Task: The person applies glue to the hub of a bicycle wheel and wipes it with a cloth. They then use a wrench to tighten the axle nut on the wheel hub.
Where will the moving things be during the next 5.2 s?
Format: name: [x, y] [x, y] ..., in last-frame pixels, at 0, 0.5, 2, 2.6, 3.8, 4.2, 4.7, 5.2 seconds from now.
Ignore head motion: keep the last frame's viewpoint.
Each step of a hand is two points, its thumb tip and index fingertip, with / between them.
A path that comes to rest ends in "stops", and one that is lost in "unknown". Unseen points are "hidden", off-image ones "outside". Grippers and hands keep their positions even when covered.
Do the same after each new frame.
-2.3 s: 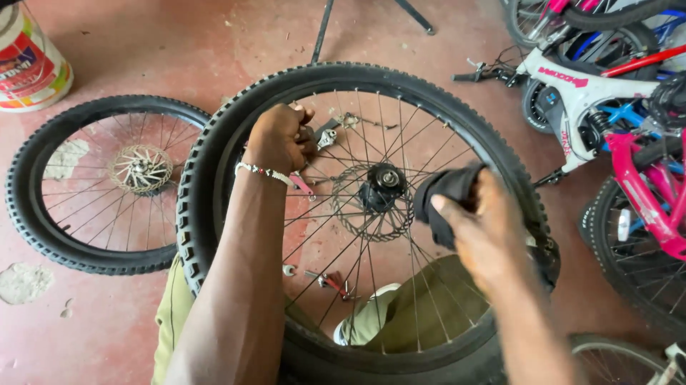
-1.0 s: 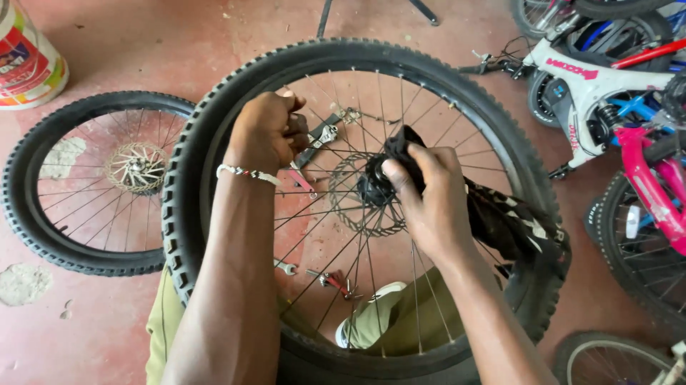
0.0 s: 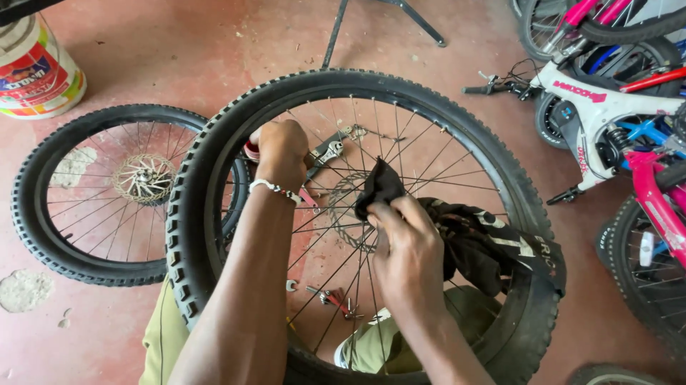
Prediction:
bicycle wheel with knobby tire and black hub: [362, 230] [362, 223] [367, 222] [367, 231] [362, 231] [356, 228] [349, 236] [353, 231]
black cloth with white print: [466, 235] [465, 228] [482, 233] [487, 248] [493, 247] [481, 241] stops
left hand: [301, 123]/[304, 130] [278, 128]/[290, 120] [286, 133]/[293, 127] [283, 142]/[290, 136] [287, 143]/[294, 136] [287, 144]/[294, 136] [285, 143]/[293, 135] [281, 147]/[288, 139]
right hand: [385, 232]/[369, 207] [370, 181]/[373, 171] [412, 182]/[415, 173] [493, 231]/[510, 224] [399, 252]/[390, 243] [388, 238]/[386, 243] [385, 256]/[374, 232] [389, 246]/[370, 225]

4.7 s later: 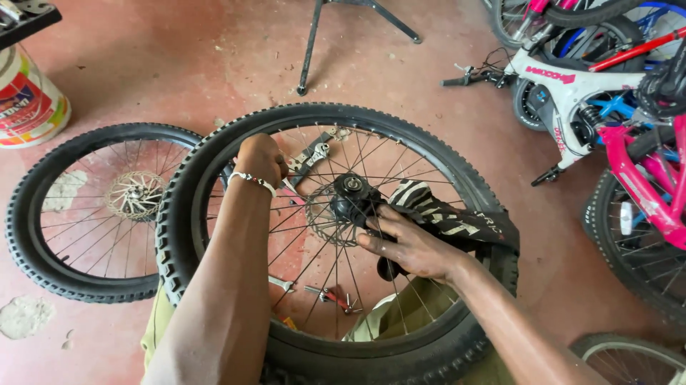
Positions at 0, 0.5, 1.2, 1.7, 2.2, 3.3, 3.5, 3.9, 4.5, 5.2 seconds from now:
bicycle wheel with knobby tire and black hub: [339, 230] [342, 225] [341, 223] [343, 223] [348, 228] [345, 219] [348, 213] [349, 215] [349, 214] [354, 222]
black cloth with white print: [448, 222] [452, 221] [455, 225] [459, 232] [454, 231] [458, 230] [460, 223] [439, 205] [436, 193] [442, 206]
right hand: [364, 242]/[358, 222] [369, 232]/[352, 215] [386, 220]/[367, 227] [378, 219]/[372, 234] [366, 224]/[369, 208] [388, 220]/[379, 214] [405, 207]/[397, 199] [350, 191]/[355, 181] [439, 141]/[429, 144] [427, 197]/[432, 197]

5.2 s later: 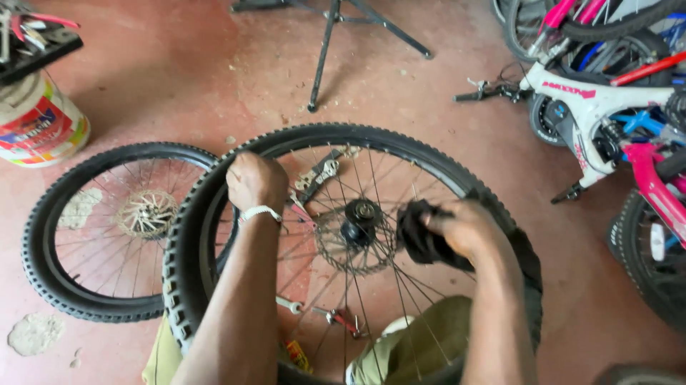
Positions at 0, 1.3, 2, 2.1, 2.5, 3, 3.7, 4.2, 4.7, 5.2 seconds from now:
bicycle wheel with knobby tire and black hub: [355, 248] [356, 240] [352, 234] [354, 231] [352, 212] [348, 197] [342, 213] [342, 213] [342, 213] [344, 200]
black cloth with white print: [445, 232] [427, 228] [412, 220] [410, 217] [394, 198] [378, 197] [374, 187] stops
yellow glue bottle with red nozzle: [297, 355] [297, 355] [297, 355] [297, 355] [297, 355] [297, 355] [297, 355] [305, 352] [312, 237] [362, 200]
left hand: [273, 168]/[263, 171] [274, 170]/[288, 169] [276, 167]/[293, 165] [274, 165]/[288, 161] [282, 182]/[289, 178] [306, 200]/[307, 197] [264, 260]/[271, 257] [292, 356]/[300, 348] [301, 233]/[309, 220] [303, 216]/[293, 211]
right hand: [429, 222]/[434, 222] [409, 183]/[412, 186] [406, 259]/[437, 233] [419, 244]/[436, 230] [402, 216]/[407, 204] [389, 201]/[391, 200] [370, 217]/[369, 216] [304, 335]/[308, 346] [310, 226]/[334, 222] [364, 210]/[379, 214]

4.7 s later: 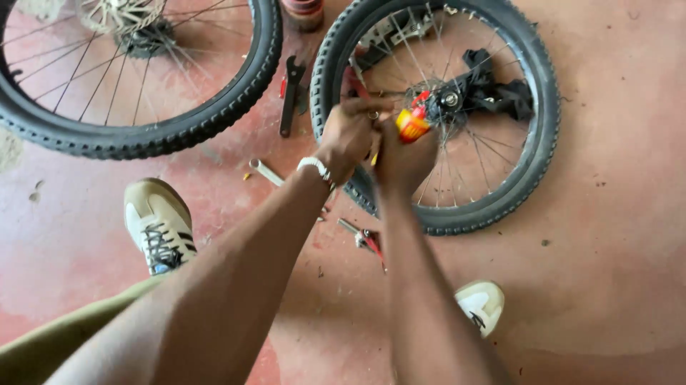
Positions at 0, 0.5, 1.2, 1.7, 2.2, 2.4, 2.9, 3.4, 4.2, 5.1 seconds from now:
bicycle wheel with knobby tire and black hub: [436, 109] [438, 99] [568, 83] hidden [484, 283] [478, 290] [496, 303] [478, 295] [460, 285] [471, 297]
black cloth with white print: [491, 91] [491, 91] [631, 33] outside [629, 181] [625, 193] [630, 185] [606, 190] [620, 213] [641, 233]
yellow glue bottle with red nozzle: [409, 126] [488, 104] outside hidden hidden hidden hidden hidden hidden hidden
left hand: [365, 123]/[382, 108] [372, 103]/[360, 93] [356, 34]/[338, 54] outside/[69, 20] outside [461, 4]/[421, 32] outside/[417, 52] [428, 10]/[412, 51] [437, 34]/[407, 52] outside/[402, 28]
right hand: [382, 118]/[415, 125] [456, 126]/[471, 138] [664, 48]/[652, 100] unknown

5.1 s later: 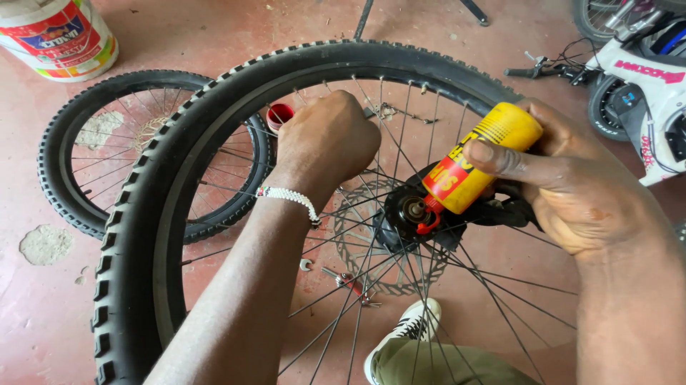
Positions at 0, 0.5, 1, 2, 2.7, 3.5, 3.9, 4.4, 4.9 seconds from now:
black cloth with white print: [480, 209] [490, 207] [490, 207] [495, 208] [495, 204] [471, 192] [474, 196] [466, 205] [462, 211]
yellow glue bottle with red nozzle: [480, 160] [485, 159] [487, 159] [488, 156] [486, 153] [492, 105] [520, 124] [462, 153] [473, 154]
left hand: [355, 129]/[348, 141] [352, 130]/[348, 140] [354, 129]/[349, 139] [350, 133]/[352, 140] [364, 141]/[346, 146] [369, 138]/[368, 146] [365, 145]/[359, 149] [364, 145]/[357, 148] [362, 150]/[351, 148]
right hand: [481, 156]/[479, 122] [490, 152]/[494, 111] [494, 151]/[499, 124] [484, 168]/[494, 117] [491, 155]/[497, 96] [537, 91]/[495, 93] [557, 70]/[532, 88] [444, 108]/[484, 146] [428, 123]/[469, 124]

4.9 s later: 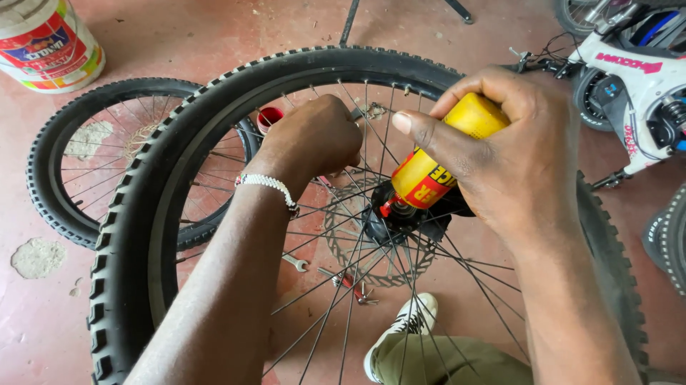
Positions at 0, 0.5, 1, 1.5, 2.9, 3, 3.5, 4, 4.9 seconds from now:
yellow glue bottle with red nozzle: [447, 153] [446, 154] [445, 156] [444, 157] [458, 160] [459, 159] [463, 159] [466, 157] [467, 144]
right hand: [403, 125]/[442, 125] [399, 126]/[439, 123] [404, 125]/[439, 127] [403, 118]/[443, 129] [417, 122]/[455, 132] [417, 122]/[454, 130] [421, 124]/[458, 132] [426, 121]/[462, 131] [438, 97]/[471, 111]

